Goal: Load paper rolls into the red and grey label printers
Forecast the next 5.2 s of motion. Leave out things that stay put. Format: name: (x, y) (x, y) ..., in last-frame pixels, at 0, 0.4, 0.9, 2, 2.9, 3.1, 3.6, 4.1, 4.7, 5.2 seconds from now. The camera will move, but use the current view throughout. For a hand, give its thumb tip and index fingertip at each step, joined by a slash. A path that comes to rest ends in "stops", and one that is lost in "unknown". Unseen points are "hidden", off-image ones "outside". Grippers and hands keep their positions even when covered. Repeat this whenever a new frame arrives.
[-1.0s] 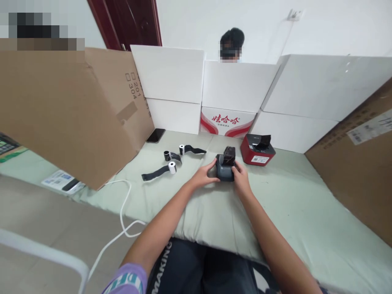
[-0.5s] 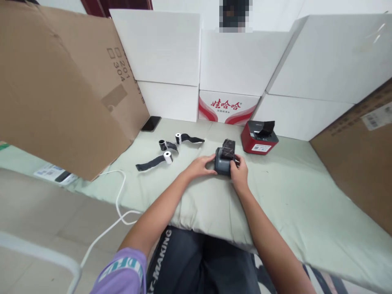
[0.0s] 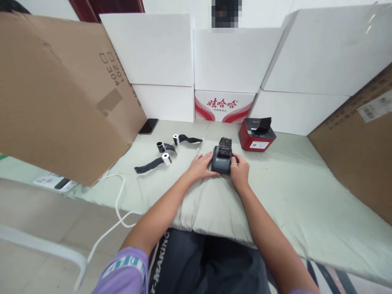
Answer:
right hand: (233, 157)/(230, 153) (232, 157)/(229, 153) (232, 157)/(229, 154) (233, 157)/(230, 154) (233, 157)/(230, 154) (233, 156)/(230, 154) (233, 156)/(230, 154) (237, 157)/(232, 152) (233, 153)/(231, 148) (235, 150)/(234, 145)

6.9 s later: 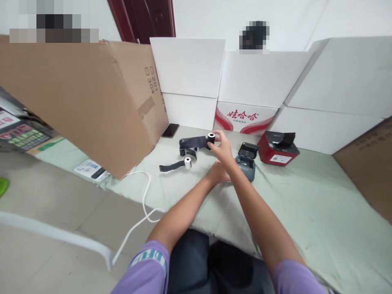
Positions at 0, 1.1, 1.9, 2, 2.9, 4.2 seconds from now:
black paper roll with white core: (211, 140) (201, 152) hidden hidden (202, 153) (202, 153)
white paper roll with black strip: (188, 163) (188, 163) (186, 159) (194, 151) (252, 156) (245, 159)
right hand: (210, 143)/(211, 133) (198, 150)/(196, 143) (187, 156)/(183, 151) (197, 148)/(194, 141) (252, 158)/(249, 149) (249, 161)/(240, 155)

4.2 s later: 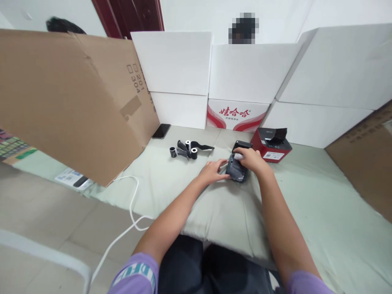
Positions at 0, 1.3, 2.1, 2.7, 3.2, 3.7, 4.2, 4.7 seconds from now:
grey label printer: (238, 167) (238, 168) (238, 166) (291, 182) stops
red label printer: (271, 145) (271, 145) (271, 145) (271, 145) (271, 145) (274, 145) (258, 145) (241, 158)
left hand: (231, 177)/(228, 161) (232, 178)/(229, 158) (230, 181)/(229, 159) (229, 179)/(230, 159) (225, 167)/(223, 155) (277, 146)/(264, 139) (257, 150)/(250, 139) (237, 164)/(231, 151)
right hand: (242, 159)/(233, 154) (238, 162)/(237, 153) (227, 170)/(251, 155) (281, 186)/(316, 173) (315, 151)/(323, 147) (277, 154)/(276, 150) (259, 156)/(259, 151) (240, 169)/(249, 159)

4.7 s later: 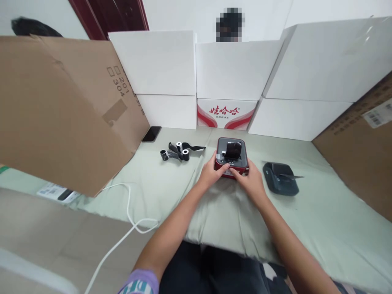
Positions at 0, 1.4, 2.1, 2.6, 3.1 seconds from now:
left hand: (228, 164)/(221, 151) (217, 157)/(219, 159) (216, 158)/(220, 158) (223, 148)/(228, 149) (226, 153)/(230, 154)

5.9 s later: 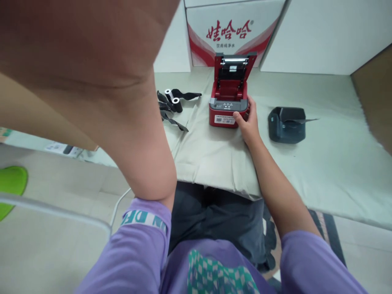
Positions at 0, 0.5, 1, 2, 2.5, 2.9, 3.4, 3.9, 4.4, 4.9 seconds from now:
black paper roll with white core: (176, 105) (176, 105) (176, 105) (176, 105) (197, 68) (211, 65) (198, 75) (204, 73) (233, 69) (230, 97)

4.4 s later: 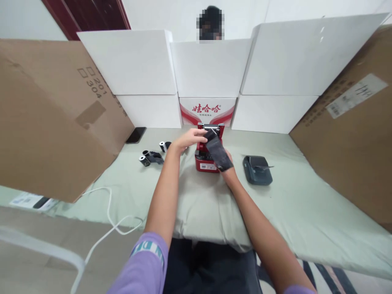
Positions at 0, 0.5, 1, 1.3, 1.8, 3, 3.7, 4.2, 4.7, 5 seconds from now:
grey label printer: (257, 171) (257, 171) (257, 171) (257, 171) (257, 171) (257, 171) (257, 171) (244, 167) (210, 163) (211, 164)
red label printer: (208, 157) (210, 156) (210, 155) (210, 155) (211, 155) (225, 143) (260, 139) (256, 140) stops
black paper roll with white core: (209, 136) (211, 149) (210, 151) (210, 151) hidden hidden hidden hidden hidden hidden
left hand: (207, 142)/(210, 138) (207, 150)/(213, 147) (212, 134)/(213, 137) (212, 131)/(213, 126) (225, 138)/(212, 150) (226, 155)/(219, 141) (263, 147)/(250, 133) (241, 185)/(237, 152) (207, 179)/(204, 151) (208, 177)/(204, 150)
right hand: (214, 162)/(221, 149) (214, 162)/(222, 148) (215, 162)/(222, 148) (215, 162)/(222, 147) (215, 162)/(222, 148) (225, 156)/(230, 143) (260, 149)/(265, 140) (259, 155)/(245, 155) unknown

